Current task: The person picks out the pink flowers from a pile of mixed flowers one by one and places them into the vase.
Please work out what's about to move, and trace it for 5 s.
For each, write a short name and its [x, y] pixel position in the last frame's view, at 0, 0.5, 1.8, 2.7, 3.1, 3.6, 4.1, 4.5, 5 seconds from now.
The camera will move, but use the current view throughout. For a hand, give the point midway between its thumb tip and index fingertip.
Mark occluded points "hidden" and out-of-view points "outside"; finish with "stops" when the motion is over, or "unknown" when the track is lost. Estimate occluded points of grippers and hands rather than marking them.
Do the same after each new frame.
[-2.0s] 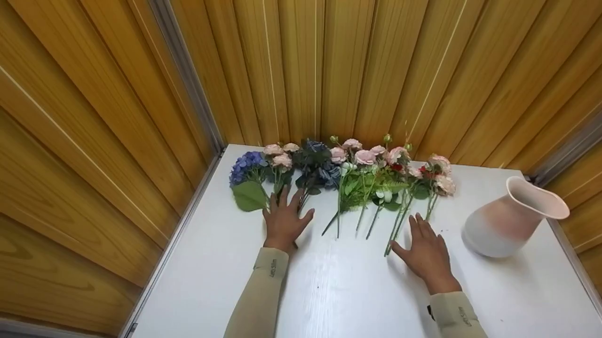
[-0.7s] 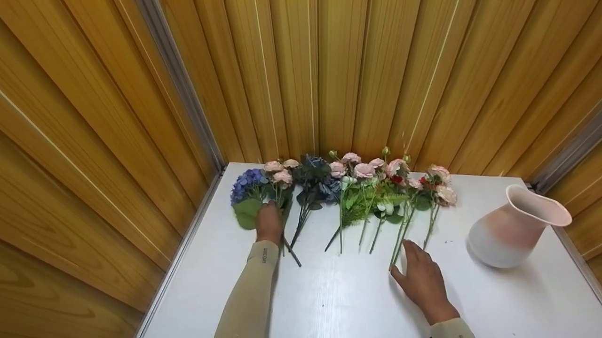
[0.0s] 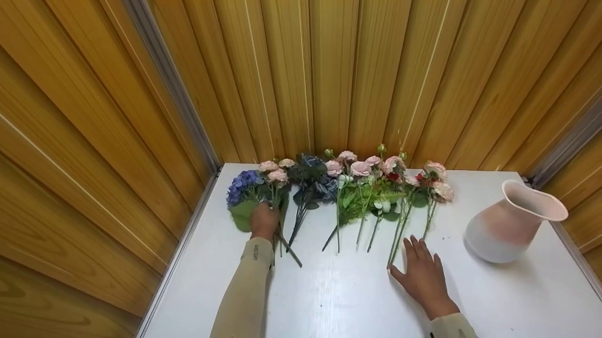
pink and cream peony stem: [277, 182] [271, 181] [315, 175] [328, 187] [335, 194] [346, 198] [379, 192] [471, 133] [532, 123]
left hand: [279, 209] [281, 209] [333, 212] [337, 199] [347, 207] [358, 214] [352, 219] [341, 231] [343, 241]

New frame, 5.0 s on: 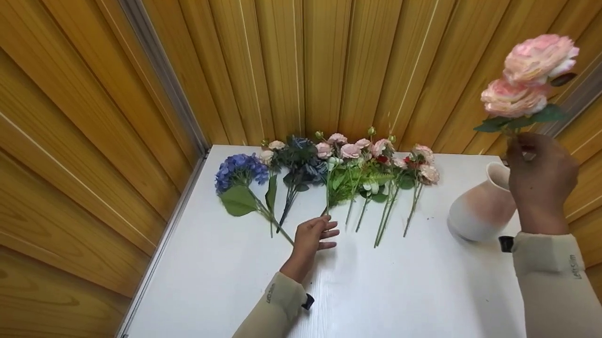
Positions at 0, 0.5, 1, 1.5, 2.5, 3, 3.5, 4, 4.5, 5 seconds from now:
pink and cream peony stem: [519, 105] [522, 130] [493, 149] [531, 159] stops
peach peony stem: [269, 161] [269, 161] [269, 161] [269, 161] [270, 164] [278, 155] [313, 166] [315, 175] [327, 185] [338, 182]
left hand: [333, 221] [334, 221] [327, 219] [295, 203] [282, 200] [306, 200] [341, 219] [332, 199] [343, 206] [350, 212]
right hand: [522, 139] [507, 163] [510, 177] [421, 226] [393, 249] [365, 239] [341, 246] [353, 254] [348, 228] [360, 219]

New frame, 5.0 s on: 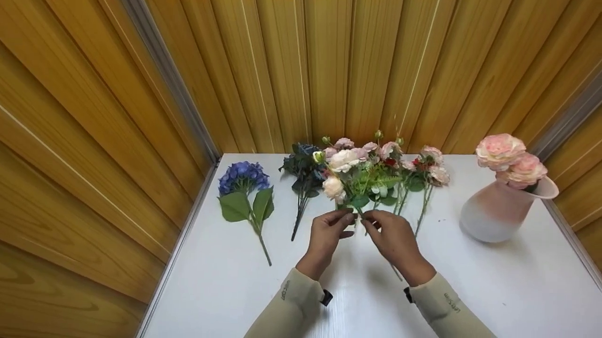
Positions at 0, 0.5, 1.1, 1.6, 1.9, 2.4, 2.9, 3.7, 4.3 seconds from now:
peach peony stem: [343, 187] [412, 154] [441, 147] [455, 132] [474, 131] [496, 146] stops
pink peony stem: [339, 149] [339, 149] [339, 149] [339, 149] [339, 149] [339, 149] [339, 149] [341, 159] [347, 176]
left hand: [357, 216] [357, 223] [354, 227] [358, 228] [357, 228] [355, 230] [343, 209] [343, 199] [365, 221]
right hand: [367, 223] [458, 167] [477, 156] [488, 151] [501, 160] [512, 177] [444, 221] [389, 257] [361, 243]

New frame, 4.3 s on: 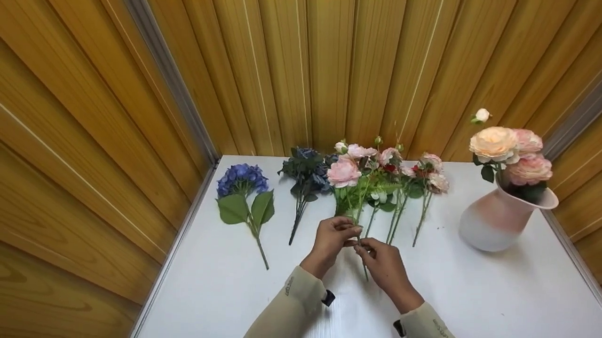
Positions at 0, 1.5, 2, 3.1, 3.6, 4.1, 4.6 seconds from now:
pink peony stem: [348, 182] [410, 164] [492, 144] stops
pink peony stem: [369, 158] [369, 158] [369, 158] [369, 158] [365, 167] [368, 163] [357, 170]
left hand: [364, 227] [353, 218] [352, 221] [364, 207] [372, 216] [382, 223] [361, 191]
right hand: [359, 249] [443, 184] [499, 167] [418, 253] [392, 246] [375, 243] [381, 249]

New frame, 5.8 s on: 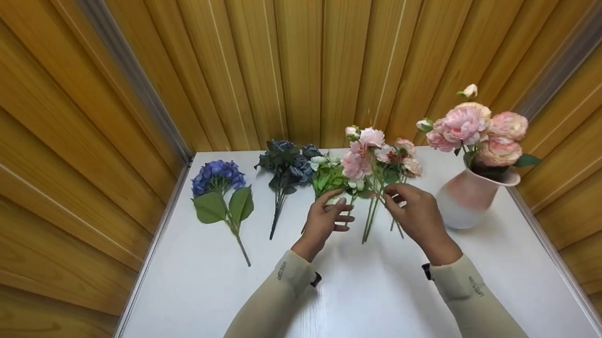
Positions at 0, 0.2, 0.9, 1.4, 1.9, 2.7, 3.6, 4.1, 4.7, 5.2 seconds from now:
pink peony stem: [364, 164] [388, 148] [492, 123] [487, 158] [507, 151] stops
light pink peony stem: [374, 156] [374, 156] [374, 156] [374, 156] [374, 156] [371, 156] [372, 160] [360, 169] [374, 182] [386, 164]
left hand: [351, 197] [350, 199] [345, 200] [335, 200] [364, 200] [381, 200] [385, 211] [366, 189] [381, 203] [380, 210]
right hand: [390, 197] [422, 179] [483, 150] [491, 178] [416, 240] [406, 262] [380, 238] [375, 244] [383, 217] [426, 179]

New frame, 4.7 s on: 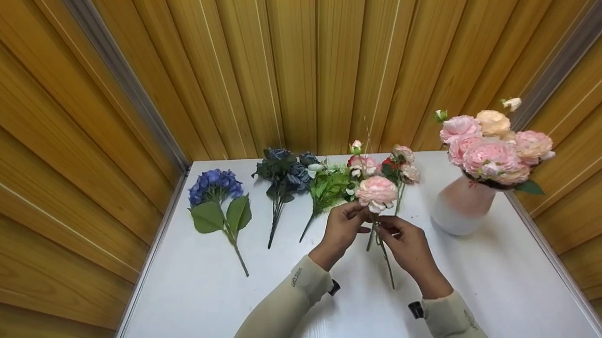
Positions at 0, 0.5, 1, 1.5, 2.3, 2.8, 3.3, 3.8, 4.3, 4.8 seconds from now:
light pink peony stem: [372, 190] [383, 173] [403, 153] [416, 148] [434, 140] stops
pale pink peony stem: [405, 169] [405, 169] [405, 169] [405, 169] [405, 169] [404, 175] [389, 167] [358, 181] [376, 203] [431, 164]
left hand: [379, 211] [378, 218] [374, 221] [371, 224] [364, 227] [357, 229] [376, 205] [366, 198] [380, 215] [373, 223]
right hand: [381, 225] [423, 186] [437, 169] unknown

